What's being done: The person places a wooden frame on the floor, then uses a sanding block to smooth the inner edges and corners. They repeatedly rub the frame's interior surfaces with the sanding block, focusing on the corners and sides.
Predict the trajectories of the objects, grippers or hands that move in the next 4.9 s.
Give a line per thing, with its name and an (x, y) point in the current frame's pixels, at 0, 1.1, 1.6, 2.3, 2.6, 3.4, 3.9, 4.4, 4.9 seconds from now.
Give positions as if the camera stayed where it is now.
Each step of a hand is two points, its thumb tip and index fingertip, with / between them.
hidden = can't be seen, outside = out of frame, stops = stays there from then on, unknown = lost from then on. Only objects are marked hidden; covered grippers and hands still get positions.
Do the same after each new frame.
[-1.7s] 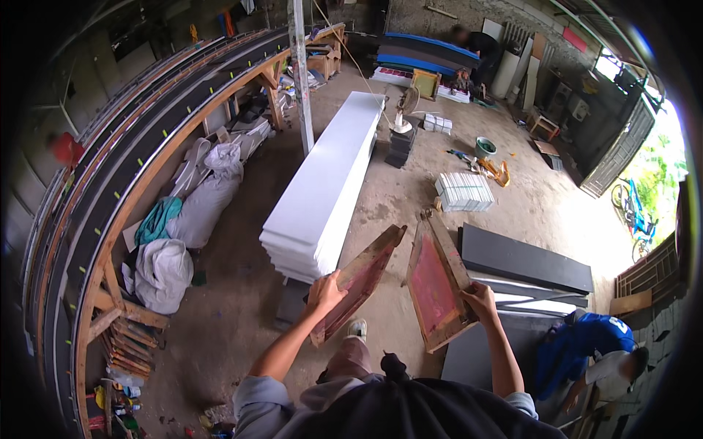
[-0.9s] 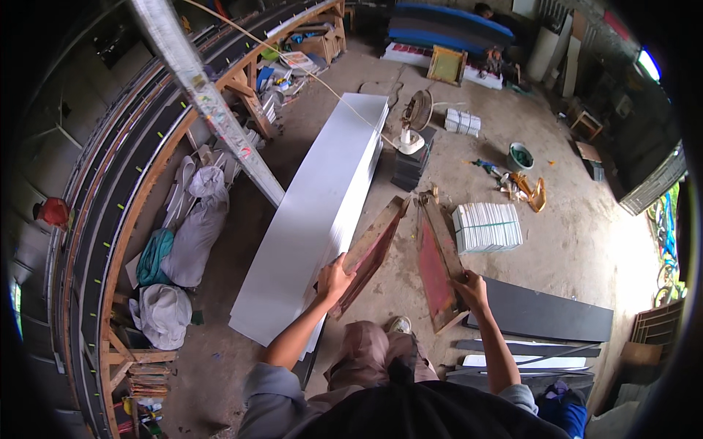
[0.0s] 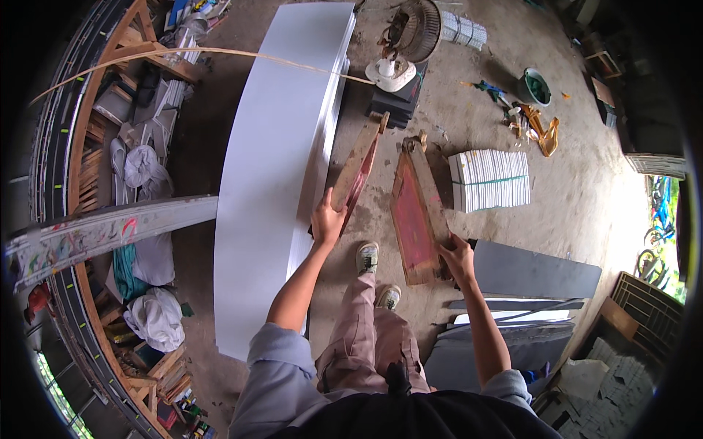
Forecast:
wooden screen frame with magenta mesh: (417, 216) (419, 207) (489, 247) (615, 214) (608, 113) (593, 37) hidden (617, 34) hidden
wooden screen frame with brownish-pink mesh: (356, 176) (338, 180) (330, 181) (330, 189) stops
left hand: (345, 206)/(329, 186) (321, 215)/(317, 191) (426, 218)/(409, 188) (629, 104)/(611, 101) (583, 20)/(571, 28) outside unknown
right hand: (434, 246)/(446, 233) (433, 236)/(444, 220) (518, 274)/(520, 256) (620, 261)/(628, 237) (630, 158)/(630, 143) (627, 60)/(627, 53) unknown

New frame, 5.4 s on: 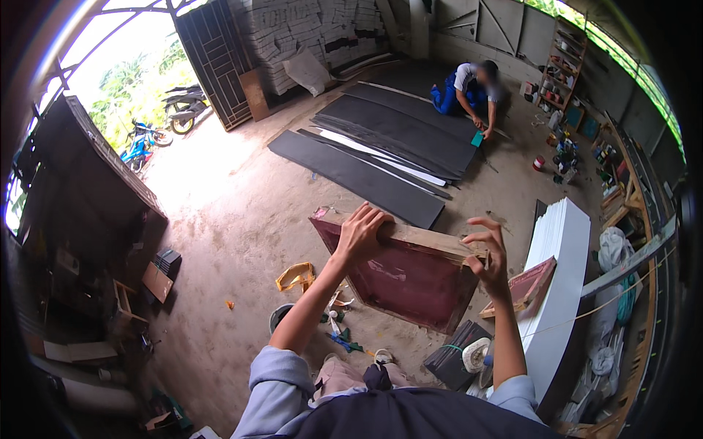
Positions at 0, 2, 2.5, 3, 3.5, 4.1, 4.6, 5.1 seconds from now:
wooden screen frame with magenta mesh: (402, 271) (388, 312) (393, 305) stops
left hand: (387, 239)/(391, 219) (358, 293)/(359, 299) (366, 282)/(364, 289) (365, 286)/(358, 284) (352, 308)/(349, 301) (355, 320)/(355, 318) (359, 316)/(358, 317) (348, 323)/(347, 320)
right hand: (463, 261)/(467, 241) (431, 303)/(435, 308) (431, 286)/(439, 292) (437, 299)/(441, 302) (392, 317)/(395, 316) (361, 334)/(365, 331) (367, 327)/(368, 328) (370, 323)/(371, 322)

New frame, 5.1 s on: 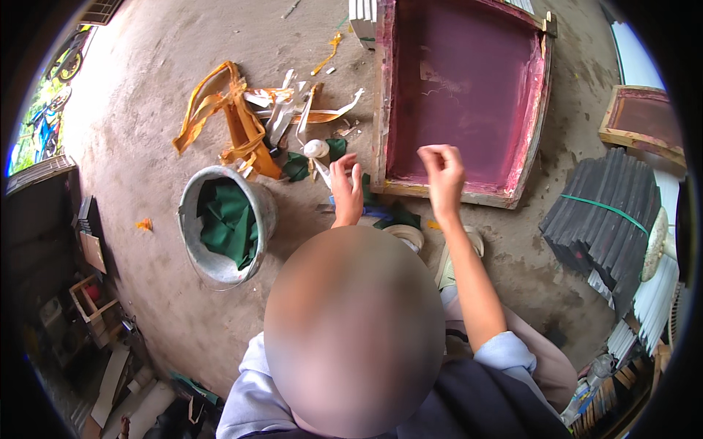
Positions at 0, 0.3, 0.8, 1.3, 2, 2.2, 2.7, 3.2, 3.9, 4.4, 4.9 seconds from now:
wooden screen frame with magenta mesh: (461, 97) (461, 97) (461, 97) (461, 97) (461, 97) (461, 97) (461, 97) (454, 91) (448, 105) (456, 102) (457, 102)
green scrubbing piece: (400, 216) (400, 216) (400, 216) (398, 216) (305, 152) (488, 144) (508, 146) (524, 112) (426, 122) (405, 175) (399, 175)
green fabric scrap: (367, 192) (367, 192) (367, 192) (364, 190) (300, 118) (293, 118) (285, 117) stops
left hand: (358, 165)/(354, 156) (335, 189)/(333, 182) (365, 197)/(362, 179) (360, 189)/(358, 182) (266, 129)/(271, 113) (400, 116)/(399, 89) (395, 117)/(375, 92) (387, 101)/(362, 70) (385, 113)/(358, 92) (386, 106)/(363, 91) (370, 105)/(359, 94)
right hand: (421, 152)/(422, 148) (401, 159)/(401, 143) (401, 223)/(411, 203) (409, 215)/(413, 207) (282, 134)/(312, 119) (487, 117)/(487, 105) (515, 138)/(516, 135) (530, 104)/(529, 103) (424, 161)/(415, 138) (423, 182)/(411, 160) (413, 183)/(399, 163)

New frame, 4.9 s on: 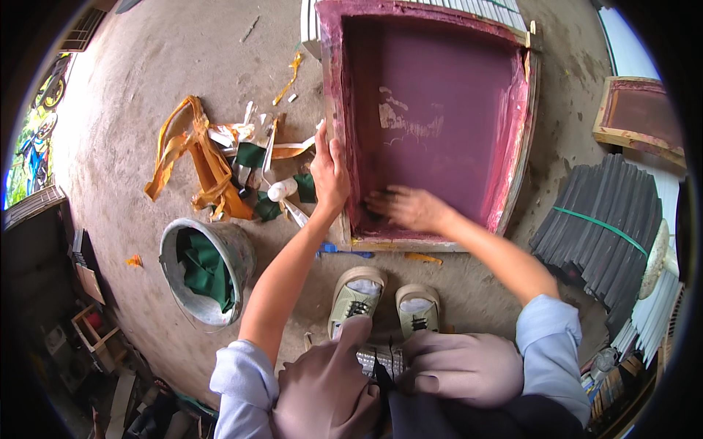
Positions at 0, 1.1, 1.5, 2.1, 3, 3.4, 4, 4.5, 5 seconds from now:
wooden screen frame with magenta mesh: (431, 123) (414, 123) (418, 124) (430, 127) (424, 176) (424, 176) (430, 133) (429, 142) (425, 158)
green scrubbing piece: (373, 205) (384, 158) (357, 127) (369, 189) (293, 134) (290, 158) stops
left hand: (332, 139)/(321, 124) (342, 144)/(315, 126) (329, 141)/(313, 127) (327, 154)/(318, 134) (272, 172)/(254, 150) (307, 208)/(303, 190) (344, 207)/(336, 186) (344, 196)/(335, 176) (339, 196)/(331, 177)
right hand: (388, 214)/(371, 195) (399, 176)/(400, 145) (369, 148)/(370, 116) (384, 203)/(371, 185) (392, 217)/(390, 186) (399, 220)/(404, 206) (360, 229)/(378, 212) (363, 224)/(373, 212) (356, 225)/(361, 221)

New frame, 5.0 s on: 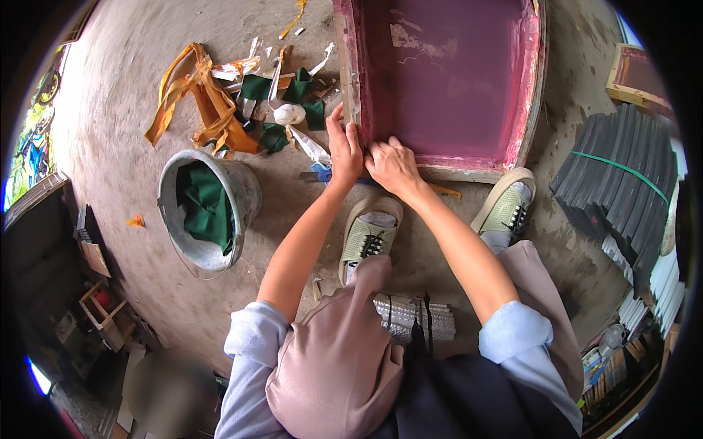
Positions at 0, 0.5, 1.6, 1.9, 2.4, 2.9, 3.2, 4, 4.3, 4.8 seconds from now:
wooden screen frame with magenta mesh: (442, 75) (442, 74) (444, 70) (443, 70) (445, 58) (447, 63) (445, 60) (443, 57) (442, 58) (445, 64)
right hand: (369, 156)/(374, 152) (370, 157)/(376, 155) (371, 151)/(375, 145) (370, 149)/(374, 147) (372, 142)/(379, 143) (372, 138)/(381, 143) (372, 140)/(382, 144) (379, 142)/(390, 145) (376, 144)/(389, 148) (373, 135)/(385, 128)

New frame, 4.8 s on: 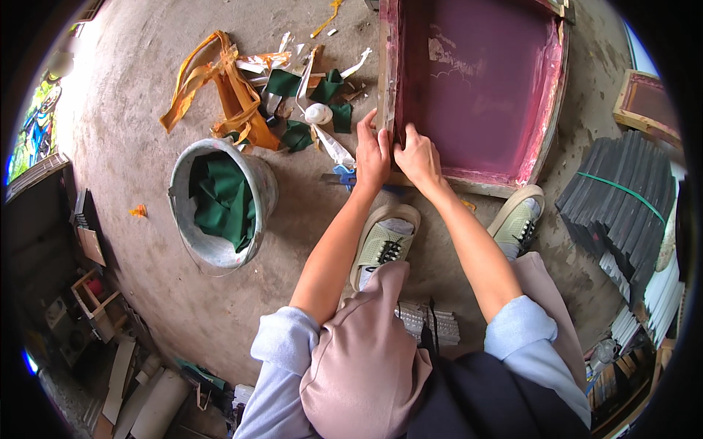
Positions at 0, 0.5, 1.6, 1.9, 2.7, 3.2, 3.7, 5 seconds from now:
left hand: (383, 130)/(373, 112) (381, 129)/(372, 113) (390, 104)/(376, 103) (387, 101)/(375, 101) (389, 88)/(382, 91) stops
right hand: (396, 143)/(407, 137) (398, 140)/(408, 133) (403, 146)/(409, 136) (399, 124)/(410, 113) (402, 111)/(409, 114) (410, 114)/(410, 115) (405, 119)/(413, 132) (405, 122)/(409, 128)

